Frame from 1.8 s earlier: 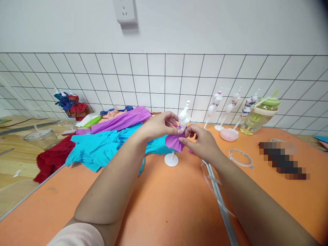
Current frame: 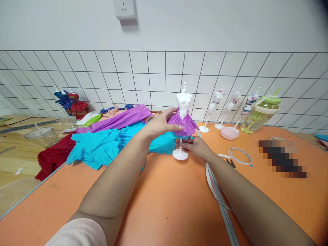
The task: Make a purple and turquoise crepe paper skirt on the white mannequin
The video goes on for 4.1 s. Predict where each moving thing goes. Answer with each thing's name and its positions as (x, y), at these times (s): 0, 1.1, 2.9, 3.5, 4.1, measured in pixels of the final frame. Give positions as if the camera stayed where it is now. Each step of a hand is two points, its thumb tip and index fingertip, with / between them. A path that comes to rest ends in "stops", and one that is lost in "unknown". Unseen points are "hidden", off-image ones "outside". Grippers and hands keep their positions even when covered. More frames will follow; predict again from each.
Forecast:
white mannequin with purple skirt: (182, 123) (190, 122) (190, 118) stops
yellow and black thread snips: (231, 163) hidden (229, 167) (207, 170) (182, 183)
left hand: (185, 128)/(184, 110) (181, 217)/(188, 194) (147, 168)/(142, 161) (151, 159)/(152, 151) (127, 121)/(126, 114)
right hand: (179, 145)/(177, 145) (186, 135)/(185, 137) (227, 158)/(232, 164) (202, 175)/(205, 172) (185, 187)/(184, 183)

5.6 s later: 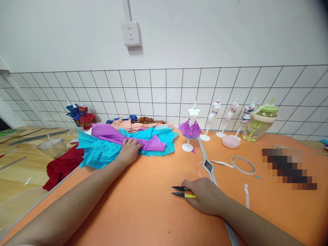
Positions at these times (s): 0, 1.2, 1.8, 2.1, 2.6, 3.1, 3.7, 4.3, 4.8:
yellow and black thread snips: (184, 193) (186, 192) (187, 193) (185, 191) (184, 191) (194, 181) (201, 171) stops
purple crepe paper sheet: (128, 140) (133, 151) (133, 153) (135, 151) (132, 147) (132, 149) (114, 137) (138, 131) (138, 131)
large turquoise crepe paper sheet: (126, 149) (126, 149) (126, 149) (126, 149) (126, 149) (126, 149) (126, 149) (127, 155) (126, 156)
left hand: (138, 149)/(142, 145) (142, 161)/(144, 158) (141, 157)/(142, 153) (143, 138)/(146, 131) (142, 141)/(143, 133) (139, 155)/(140, 151) (129, 141)/(133, 133) (167, 149)/(169, 143) (169, 151)/(170, 147)
right hand: (186, 197)/(186, 192) (184, 197)/(185, 192) (187, 197)/(185, 193) (188, 195)/(184, 190) (189, 195)/(184, 189) (203, 182)/(195, 180) (207, 175)/(201, 172) (207, 174)/(199, 170) (205, 173)/(198, 169)

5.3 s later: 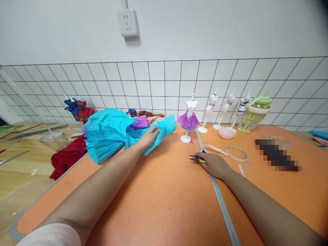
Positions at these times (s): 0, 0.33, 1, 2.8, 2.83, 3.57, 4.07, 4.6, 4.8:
yellow and black thread snips: (198, 159) (199, 159) (193, 166) (194, 167) (194, 167) (192, 162) (193, 161) (199, 150) (197, 152)
large turquoise crepe paper sheet: (126, 134) (128, 139) (129, 138) (135, 132) stops
small turquoise crepe paper piece: hidden hidden (185, 166) (187, 166) (186, 167) (178, 165) (180, 179) (185, 162) (179, 157)
left hand: (159, 132)/(160, 134) (168, 154)/(169, 152) (126, 136)/(126, 130) (153, 150)/(152, 152) (154, 153)/(154, 154) (175, 156)/(176, 157) (180, 164)/(178, 164) (182, 163)/(186, 159) (177, 156)/(181, 153)
right hand: (202, 161)/(195, 157) (203, 161)/(195, 145) (198, 167)/(193, 164) (198, 167)/(194, 165) (198, 167)/(194, 165) (186, 166)/(188, 171) (186, 167)/(187, 162) (190, 154)/(197, 160) (189, 156)/(196, 161)

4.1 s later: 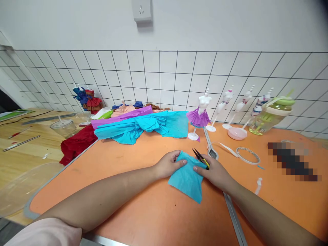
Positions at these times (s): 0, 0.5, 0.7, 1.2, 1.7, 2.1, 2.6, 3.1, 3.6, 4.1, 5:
yellow and black thread snips: (201, 159) (209, 148) (207, 151) (205, 168) (193, 181) (192, 179) stops
small turquoise crepe paper piece: (187, 176) (193, 160) (187, 154) (178, 144) (181, 145) (185, 149) (187, 149) (184, 150) (185, 151) (188, 154) (188, 157)
left hand: (189, 161)/(185, 161) (191, 161)/(194, 156) (186, 153)/(189, 149) (180, 148)/(179, 140) (181, 150)/(180, 142) (184, 154)/(185, 146) (185, 155)/(186, 148) (183, 152)/(185, 147) (184, 154)/(186, 149) (187, 158)/(190, 153) (186, 157)/(190, 156)
right hand: (194, 165)/(194, 159) (200, 152)/(206, 158) (198, 153)/(204, 159) (203, 154)/(196, 163) (190, 165)/(187, 177) (188, 164)/(186, 175) (189, 162)/(188, 172) (188, 164)/(188, 174) (188, 165)/(188, 174) (189, 163)/(186, 177) (189, 163)/(186, 183)

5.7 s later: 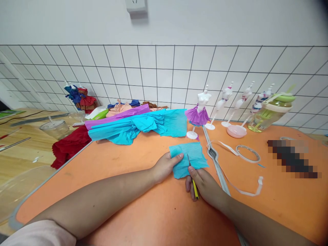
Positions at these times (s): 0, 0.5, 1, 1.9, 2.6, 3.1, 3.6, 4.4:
small turquoise crepe paper piece: (188, 159) (189, 161) (188, 163) (186, 167) (183, 168) (182, 168) stops
left hand: (184, 154)/(190, 155) (187, 159)/(190, 163) unknown
right hand: (188, 165)/(188, 189) (189, 166)/(186, 181) (189, 165)/(190, 185) (189, 166)/(188, 175) (189, 164)/(190, 175) (190, 166)/(189, 180) (191, 165)/(190, 178) (190, 165)/(191, 176)

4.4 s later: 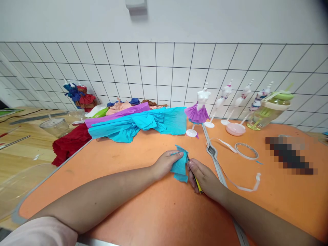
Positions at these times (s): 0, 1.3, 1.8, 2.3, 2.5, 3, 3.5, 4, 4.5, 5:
yellow and black thread snips: (195, 177) (196, 166) (204, 156) (238, 146) (237, 151) (224, 156) (209, 162) (211, 165) (212, 161) (198, 169)
small turquoise crepe paper piece: (179, 165) (177, 165) (183, 163) (182, 164) (187, 162) (187, 162) (187, 162) (187, 162) hidden hidden
turquoise crepe paper scrap: hidden (156, 136) (149, 137) stops
white tape roll with loose tail: (247, 151) (247, 151) (247, 151) (245, 149) (224, 144) (189, 158) (183, 152) (181, 153) stops
left hand: (185, 153)/(186, 161) (164, 145)/(160, 144) (181, 163)/(175, 161) (181, 162)/(179, 161) (178, 152)/(184, 145) (194, 177)/(195, 177) (189, 164)/(193, 159) (188, 165)/(193, 159) (189, 166)/(194, 163) (188, 159)/(182, 141)
right hand: (190, 162)/(190, 173) (193, 170)/(198, 174) (207, 159)/(207, 159) (243, 150)/(240, 149) (233, 150)/(228, 150) (206, 155)/(204, 156) (195, 160)/(196, 164) (194, 160)/(196, 169) (196, 160)/(196, 166) (185, 169)/(187, 179)

